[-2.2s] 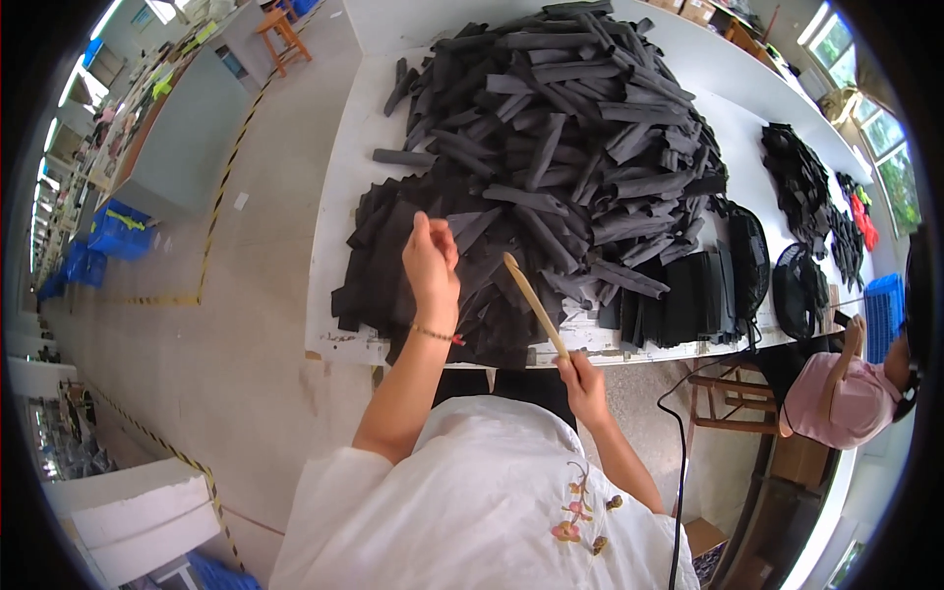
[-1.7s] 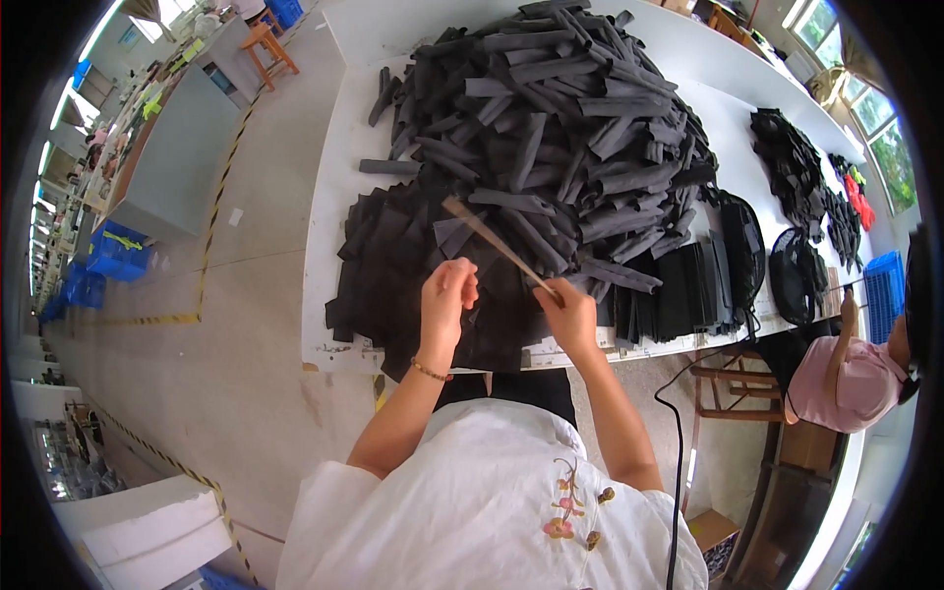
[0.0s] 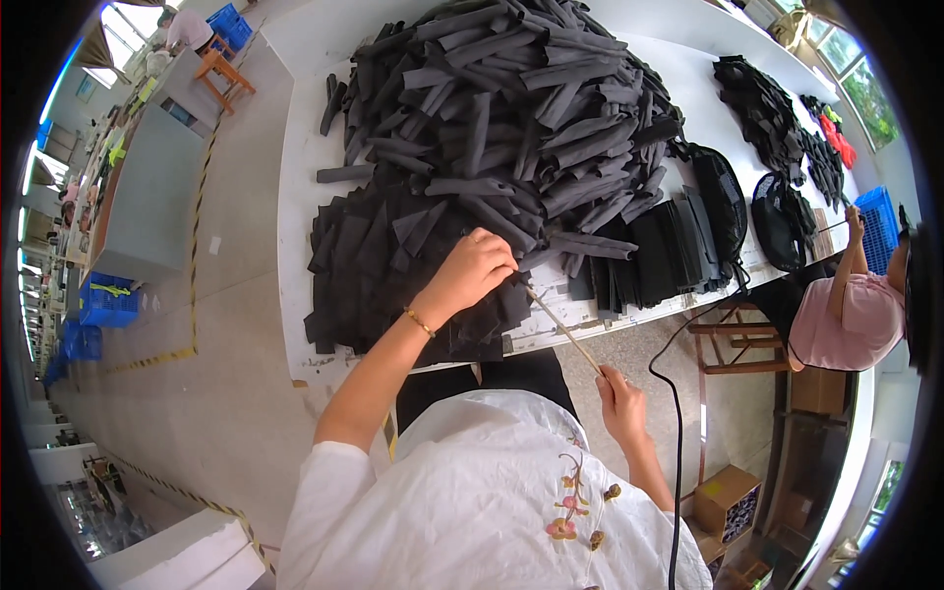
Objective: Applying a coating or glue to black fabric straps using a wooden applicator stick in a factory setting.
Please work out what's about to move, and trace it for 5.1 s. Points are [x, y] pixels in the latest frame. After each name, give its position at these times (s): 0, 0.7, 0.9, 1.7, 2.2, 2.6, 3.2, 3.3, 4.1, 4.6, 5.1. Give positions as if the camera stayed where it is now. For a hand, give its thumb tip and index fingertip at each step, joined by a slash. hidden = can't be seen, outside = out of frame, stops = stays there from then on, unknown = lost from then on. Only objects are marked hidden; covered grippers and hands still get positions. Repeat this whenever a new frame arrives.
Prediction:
wooden stick: [563, 330] [472, 274] [474, 307] [469, 320] [504, 238] [535, 146] [623, 5] [579, 50] [575, 351] [533, 306] [480, 273]
black fabric strap: [509, 283] [463, 276] [436, 249] [417, 264] [471, 292] [519, 268] [574, 46] hidden hidden hidden hidden
black fabric strap: hidden hidden hidden hidden hidden hidden hidden hidden [517, 295] [535, 308] [479, 277]
left hand: [512, 271]/[511, 269] [456, 275]/[474, 273] [445, 249]/[452, 255] [405, 233]/[415, 247] [398, 229]/[411, 242] [514, 303]/[516, 322] [446, 254]/[441, 249] [447, 251]/[443, 246] [515, 296]/[520, 287] [554, 341]/[561, 329] [478, 272]/[494, 274]
right hand: [600, 382]/[602, 370] [503, 328]/[495, 330] [508, 355]/[501, 362] [511, 380]/[513, 386] [496, 312]/[503, 306] [547, 234]/[545, 244] [616, 28]/[605, 37] [588, 113]/[577, 117] [613, 400]/[615, 391] [565, 360]/[566, 339] [509, 338]/[498, 335]

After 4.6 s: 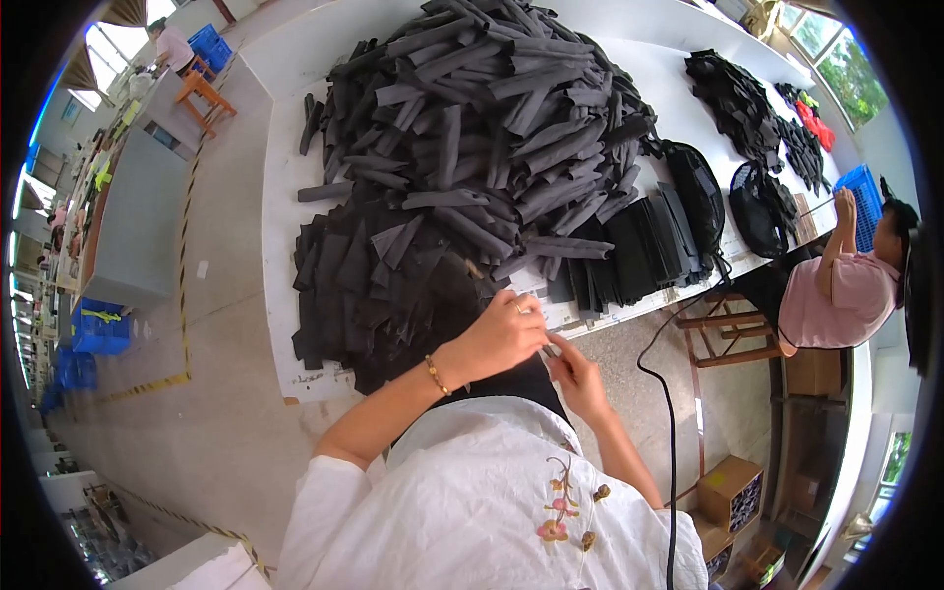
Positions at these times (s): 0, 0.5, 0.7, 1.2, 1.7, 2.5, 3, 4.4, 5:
wooden stick: [516, 311] [462, 282] [479, 325] [493, 337] [489, 388] [441, 251] [482, 199] [520, 301] [513, 302]
black fabric strap: [516, 313] [461, 285] [450, 285] [442, 281] [410, 311] [445, 305] [491, 316] hidden hidden
black fabric strap: hidden hidden hidden hidden hidden hidden hidden [446, 261] [460, 276]
left hand: [537, 344]/[543, 332] [459, 280]/[475, 281] [451, 268]/[467, 272] [413, 247]/[441, 250] [347, 238]/[361, 251] [387, 262]/[393, 275] [505, 332]/[509, 337] [443, 252]/[442, 248] [465, 277]/[467, 272]
right hand: [551, 363]/[551, 342] [494, 343]/[482, 341] [500, 363]/[489, 362] [531, 388]/[526, 388] [536, 426]/[533, 422] [458, 324]/[467, 310] [503, 274]/[513, 288] [568, 347]/[570, 336] [550, 339]/[548, 323]

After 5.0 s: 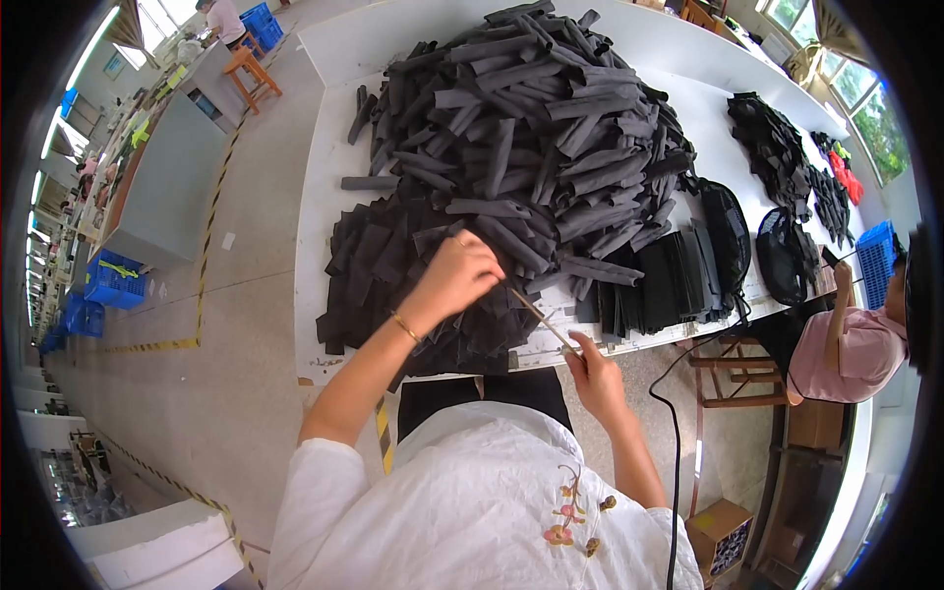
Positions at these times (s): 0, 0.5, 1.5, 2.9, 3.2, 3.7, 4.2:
wooden stick: [540, 316] [469, 290] [503, 340] [507, 231] [489, 193] [611, 188] [560, 327]
black fabric strap: [494, 283] [475, 302] [447, 292] [495, 329] [511, 320] hidden hidden
left hand: [498, 285]/[501, 280] [476, 290]/[492, 284] [426, 236]/[455, 246] [493, 292]/[500, 307] [510, 312]/[515, 333] [487, 309]/[488, 301] [493, 293]/[490, 286]
right hand: [571, 356]/[571, 341] [499, 350]/[490, 341] [547, 390]/[541, 393] [511, 312]/[516, 312] [523, 268]/[531, 273] [612, 245]/[607, 241] [593, 377]/[590, 371]

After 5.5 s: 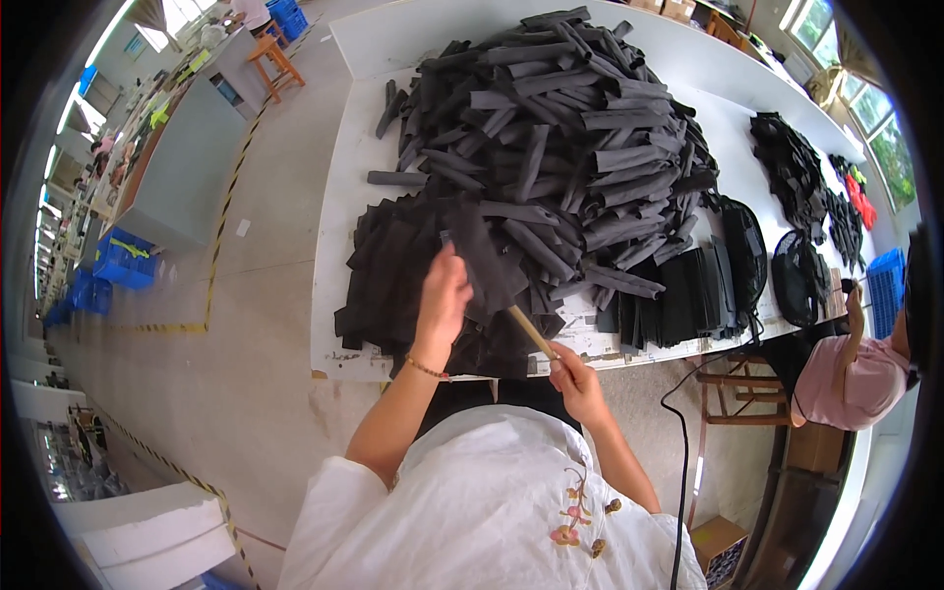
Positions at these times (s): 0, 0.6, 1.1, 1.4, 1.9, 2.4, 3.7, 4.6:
wooden stick: [519, 317] [506, 335] [535, 393] [513, 379] [551, 221] [690, 156] [599, 204] [516, 348]
black fabric strap: [479, 258] [468, 272] [470, 310] [457, 304] [507, 308] [608, 259] hidden hidden
left hand: [467, 257]/[467, 247] [480, 253]/[493, 253] [426, 222]/[442, 218] [410, 231]/[423, 225] [470, 246]/[478, 242] [541, 364]/[537, 388] [504, 291]/[492, 290] [480, 261]/[457, 261]
right hand: [552, 364]/[546, 345] [525, 383]/[526, 386] [567, 437]/[569, 441] [549, 418]/[553, 418] [525, 304]/[534, 309] [639, 225]/[630, 242] [612, 274]/[613, 263] [560, 397]/[557, 385]

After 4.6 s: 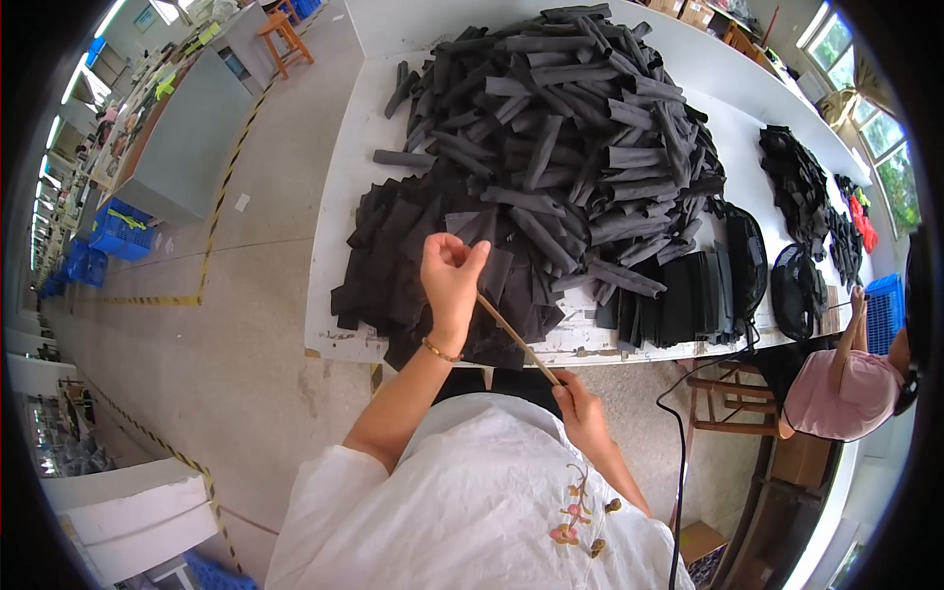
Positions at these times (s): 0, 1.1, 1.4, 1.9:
wooden stick: [515, 336] [478, 295] [490, 344] [490, 337]
black fabric strap: [469, 265] [488, 313] [456, 303] [461, 270]
left hand: [486, 246]/[463, 244] [483, 287]/[507, 294] [439, 256]/[457, 270] [447, 243]/[466, 251]
right hand: [556, 389]/[553, 377] [515, 360]/[506, 357] [526, 395]/[526, 405] [526, 389]/[524, 401]

